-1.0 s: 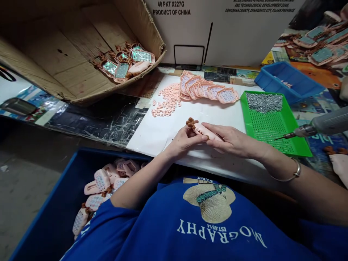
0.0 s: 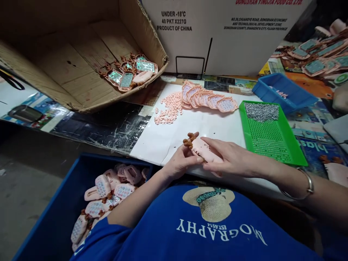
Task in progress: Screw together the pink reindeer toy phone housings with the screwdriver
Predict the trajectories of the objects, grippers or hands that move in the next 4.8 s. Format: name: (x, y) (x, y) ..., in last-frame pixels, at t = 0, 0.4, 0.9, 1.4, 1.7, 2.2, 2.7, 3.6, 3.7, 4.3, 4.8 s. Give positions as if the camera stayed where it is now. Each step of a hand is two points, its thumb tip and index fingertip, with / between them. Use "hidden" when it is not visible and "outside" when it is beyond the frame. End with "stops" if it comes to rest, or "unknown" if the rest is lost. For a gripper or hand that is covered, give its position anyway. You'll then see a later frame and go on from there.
pink reindeer phone back housing with antlers: (206, 150) (208, 153) (203, 144) (217, 132) (216, 136) (217, 138) (217, 140) stops
pink phone front housing with keypad: (204, 157) (207, 167) (201, 155) (198, 150) (190, 152) (191, 155) (193, 153) (191, 152) stops
left hand: (204, 160)/(201, 132) (199, 163)/(204, 137) (196, 151)/(199, 131) (187, 149)/(191, 131) (177, 141)/(188, 131) (182, 143)/(193, 134) (176, 138)/(190, 129) (179, 135)/(194, 130) stops
right hand: (202, 166)/(199, 147) (206, 147)/(206, 149) (201, 153)/(197, 131) (215, 127)/(212, 119) (216, 134)/(215, 126) (194, 175)/(189, 153) (214, 141)/(209, 131) (197, 166)/(194, 162) (198, 166)/(195, 164) (197, 163)/(196, 163) (199, 166)/(191, 164)

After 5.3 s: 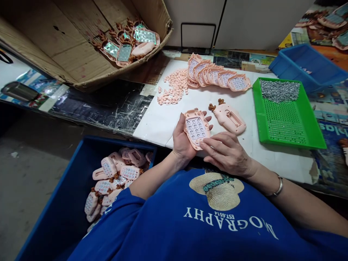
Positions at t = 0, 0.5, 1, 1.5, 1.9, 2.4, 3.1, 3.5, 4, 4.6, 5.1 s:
pink reindeer phone back housing with antlers: (229, 119) (229, 119) (227, 118) (216, 113) (197, 124) (197, 125) (199, 126) (200, 127) (210, 140) (225, 146) (232, 155)
left hand: (182, 114)/(199, 108) (182, 114)/(199, 109) (181, 113)/(198, 110) (178, 114)/(195, 106) (183, 116)/(202, 109) (181, 115)/(202, 110) (183, 115)/(203, 111) (193, 119)/(203, 110) (206, 125)/(208, 119) (218, 128)/(211, 136) (226, 137)/(219, 141)
right hand: (204, 157)/(200, 145) (210, 150)/(202, 143) (220, 125)/(220, 110) (210, 121)/(215, 100) (193, 135)/(196, 108) (193, 137)/(195, 110) (194, 137)/(196, 110) (196, 139)/(197, 113) (209, 122)/(211, 127) (222, 126)/(225, 131) (229, 138)/(225, 141)

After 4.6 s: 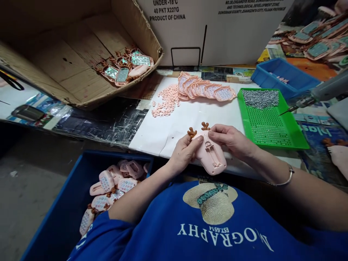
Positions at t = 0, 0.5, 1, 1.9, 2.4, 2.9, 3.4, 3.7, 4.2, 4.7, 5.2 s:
pink reindeer phone back housing with antlers: (210, 152) (213, 161) (209, 152) (202, 138) (209, 144) (216, 151) (239, 158) (241, 153) stops
grey electric screwdriver: (326, 90) (326, 90) (326, 90) (326, 90) outside outside outside outside outside outside outside
left hand: (204, 136)/(201, 144) (210, 144)/(207, 148) (207, 147)/(204, 143) (190, 140)/(187, 129) (209, 153)/(207, 142) (216, 155)/(216, 139) (252, 146)/(246, 145) (257, 140)/(246, 138) (255, 139)/(245, 138) (249, 138)/(242, 136) (251, 138)/(243, 136)
right hand: (207, 134)/(212, 139) (214, 145)/(213, 148) (215, 149)/(213, 143) (219, 147)/(217, 140) unknown

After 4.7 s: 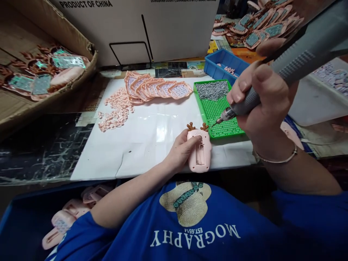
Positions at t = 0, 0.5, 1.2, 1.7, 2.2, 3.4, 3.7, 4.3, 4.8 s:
pink reindeer phone back housing with antlers: (199, 150) (199, 152) (198, 150) (198, 149) (199, 149) (199, 150) (201, 169) (192, 135) (187, 133)
grey electric screwdriver: (296, 62) (276, 75) (288, 49) (279, 56) (293, 53) (263, 57) (306, 36) (284, 54) (295, 82)
left hand: (203, 136)/(199, 134) (205, 136)/(200, 134) (204, 142)/(197, 134) (204, 139)/(197, 134) (204, 141)/(197, 134) (203, 141)/(198, 135) (207, 165)/(205, 156) (194, 135)/(196, 127) (187, 130)/(189, 124)
right hand: (251, 71)/(263, 54) (211, 115)/(220, 102) (235, 73)/(250, 65) (230, 80)/(241, 74) (241, 68)/(252, 59) (194, 116)/(201, 104) (237, 73)/(252, 63) (235, 77)/(245, 72) (231, 105)/(246, 81)

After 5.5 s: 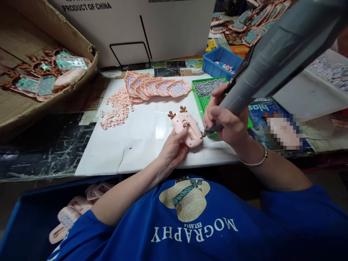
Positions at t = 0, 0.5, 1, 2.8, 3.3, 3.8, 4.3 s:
pink reindeer phone back housing with antlers: (188, 130) (188, 129) (188, 130) (173, 129) (170, 143) (164, 134) (149, 156)
pink phone front housing with keypad: hidden hidden hidden (170, 126) (166, 129) (161, 132) (147, 154)
grey electric screwdriver: (269, 65) (284, 47) (281, 51) hidden (256, 91) stops
left hand: (191, 127)/(190, 122) (190, 125)/(190, 122) (190, 126)/(190, 122) (174, 140)/(170, 129) (174, 147)/(176, 139) (155, 128)/(164, 132) (149, 139)/(156, 150)
right hand: (212, 112)/(220, 95) (234, 71)/(247, 67) (234, 74)/(245, 69) unknown

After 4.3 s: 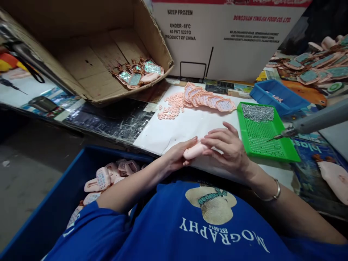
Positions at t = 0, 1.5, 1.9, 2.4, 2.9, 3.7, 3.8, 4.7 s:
pink reindeer phone back housing with antlers: (150, 78) (146, 65) (196, 126) (226, 134) (222, 139) (232, 136) (231, 137) (229, 121)
stack of pink keypad front housings: (217, 102) (217, 102) (217, 102) (217, 102) (219, 103) (211, 128) (210, 130) (210, 135)
left hand: (198, 137)/(201, 147) (148, 60)/(136, 50) (198, 114)/(199, 102) (213, 99)/(212, 98) (223, 100)/(217, 93) (212, 120)/(201, 118) (209, 123)/(199, 120) (212, 146)/(210, 126)
right hand: (203, 151)/(200, 143) (206, 149)/(201, 148) (202, 138)/(198, 118) (218, 139)/(223, 119) (219, 142)/(220, 124) (238, 125)/(230, 121) (232, 127)/(228, 122) (220, 114)/(224, 110)

